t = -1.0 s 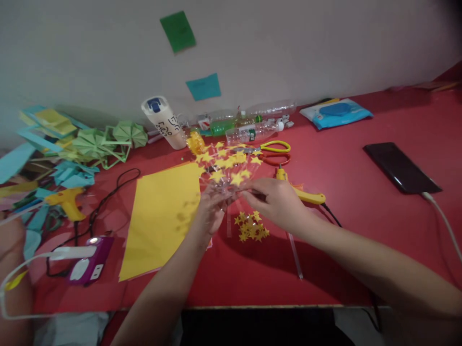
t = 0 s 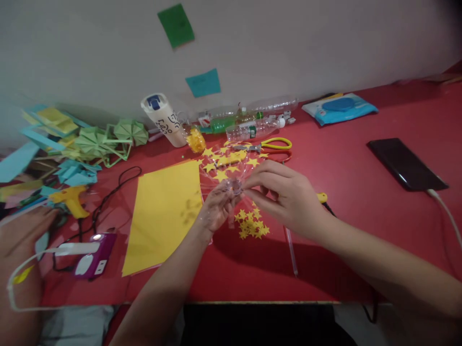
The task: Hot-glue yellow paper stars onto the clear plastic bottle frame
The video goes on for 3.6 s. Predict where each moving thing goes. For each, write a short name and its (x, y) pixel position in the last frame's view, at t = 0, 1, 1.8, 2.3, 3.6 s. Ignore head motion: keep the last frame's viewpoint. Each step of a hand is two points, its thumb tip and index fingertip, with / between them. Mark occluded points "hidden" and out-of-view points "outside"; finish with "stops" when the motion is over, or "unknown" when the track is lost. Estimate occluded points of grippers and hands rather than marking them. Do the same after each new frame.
right hand: (246, 187)/(242, 193) (251, 192)/(242, 187) (246, 194)/(238, 194) (247, 197)/(241, 205) (245, 195)/(244, 205)

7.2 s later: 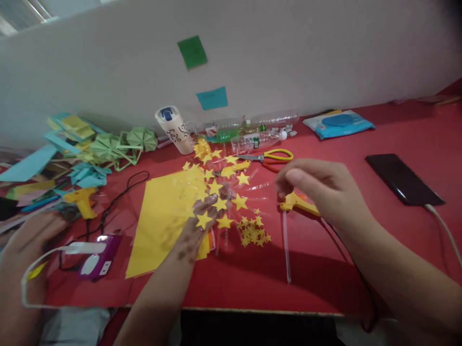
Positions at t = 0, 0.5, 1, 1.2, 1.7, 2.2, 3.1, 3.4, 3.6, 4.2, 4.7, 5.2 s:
clear plastic bottle frame with yellow stars: (224, 189) (229, 191) (235, 194) (235, 190) (225, 181) (235, 183) (235, 191) stops
yellow hot glue gun with long glue stick: (292, 200) (292, 200) (292, 200) (292, 200) (292, 200) (292, 200) (290, 197) (289, 196) (289, 196) (289, 181) (284, 191) (282, 191)
right hand: (275, 174)/(280, 191) (267, 169)/(283, 185) (265, 170)/(282, 180) (267, 166)/(270, 171) (248, 194)/(254, 193) (258, 192)/(253, 194) (267, 188)/(267, 190) unknown

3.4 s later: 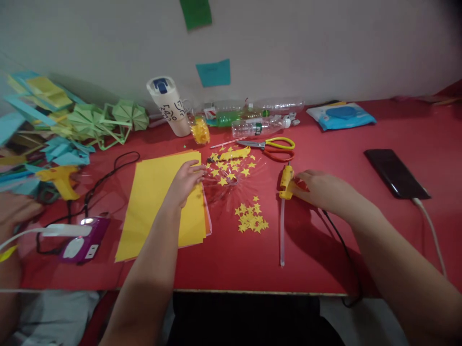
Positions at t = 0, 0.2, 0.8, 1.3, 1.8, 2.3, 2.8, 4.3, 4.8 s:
yellow hot glue gun with long glue stick: (290, 184) (289, 184) (295, 167) (291, 176) (289, 176) (287, 204) (289, 205) stops
left hand: (204, 171)/(200, 163) (189, 164)/(185, 163) (254, 212)/(246, 218) (267, 224)/(266, 220) (263, 224)/(263, 224) (271, 204)/(259, 211) (275, 210)/(262, 213) (241, 191)/(241, 197) (241, 192)/(241, 198)

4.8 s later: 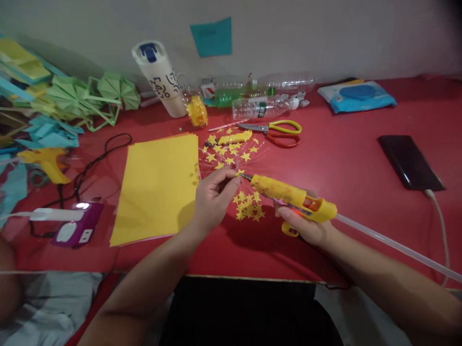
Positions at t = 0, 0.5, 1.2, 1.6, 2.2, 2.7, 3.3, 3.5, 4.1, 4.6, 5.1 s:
yellow hot glue gun with long glue stick: (293, 198) (291, 198) (302, 184) hidden (245, 158) (234, 151) (238, 157) (237, 159) (244, 171) (242, 170) (245, 166)
yellow paper star: (240, 173) (240, 173) (244, 178) (251, 188) (249, 174) (241, 172) stops
left hand: (238, 179)/(239, 186) (237, 179)/(238, 187) (243, 182)/(240, 189) (248, 192)/(244, 201) (239, 180)/(238, 178) (241, 181)/(243, 175) (240, 181)/(244, 180) (239, 180)/(243, 182) (240, 179)/(241, 184) (239, 179)/(243, 181) (238, 180)/(241, 180)
right hand: (273, 207)/(279, 214) (273, 206)/(280, 215) (273, 191)/(275, 191) (255, 192)/(256, 194) (254, 171)/(262, 176) (242, 171)/(253, 174) (243, 172)/(253, 175) (244, 171)/(252, 175) (250, 178)/(250, 179) stops

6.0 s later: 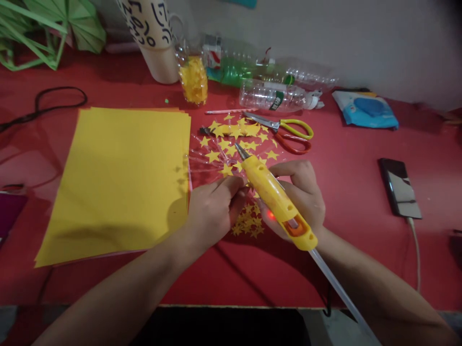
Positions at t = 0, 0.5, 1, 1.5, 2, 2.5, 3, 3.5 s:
clear plastic bottle frame with yellow stars: (230, 163) (230, 163) (230, 163) (230, 163) (230, 163) (232, 154) (244, 140) (222, 146)
yellow hot glue gun with long glue stick: (279, 202) (333, 181) (385, 162) (326, 192) hidden hidden hidden hidden
yellow paper star: (248, 185) (249, 182) (248, 185) (248, 185) (248, 185) (260, 183) hidden (258, 189)
left hand: (241, 187)/(243, 190) (241, 186)/(238, 189) (173, 149)/(166, 149) (172, 144)/(161, 135) (208, 173)/(210, 161) (228, 174)/(221, 156) (259, 170)/(237, 148) (235, 170)/(214, 160)

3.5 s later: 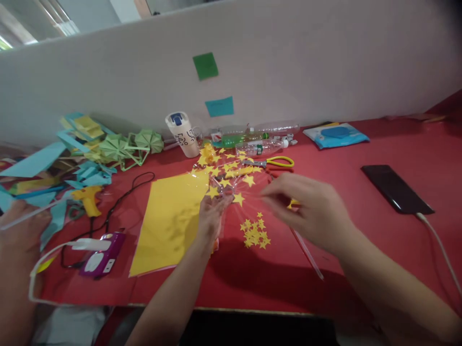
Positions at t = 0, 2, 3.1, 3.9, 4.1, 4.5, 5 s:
clear plastic bottle frame with yellow stars: (225, 185) (229, 192) (219, 188) (233, 187) (249, 175) (236, 184) (228, 179)
right hand: (266, 193)/(262, 201) (244, 210)/(241, 211) (268, 184)/(262, 183) (244, 200)/(243, 189) (252, 188)/(250, 180) (241, 198)/(241, 190) (250, 187)/(256, 186)

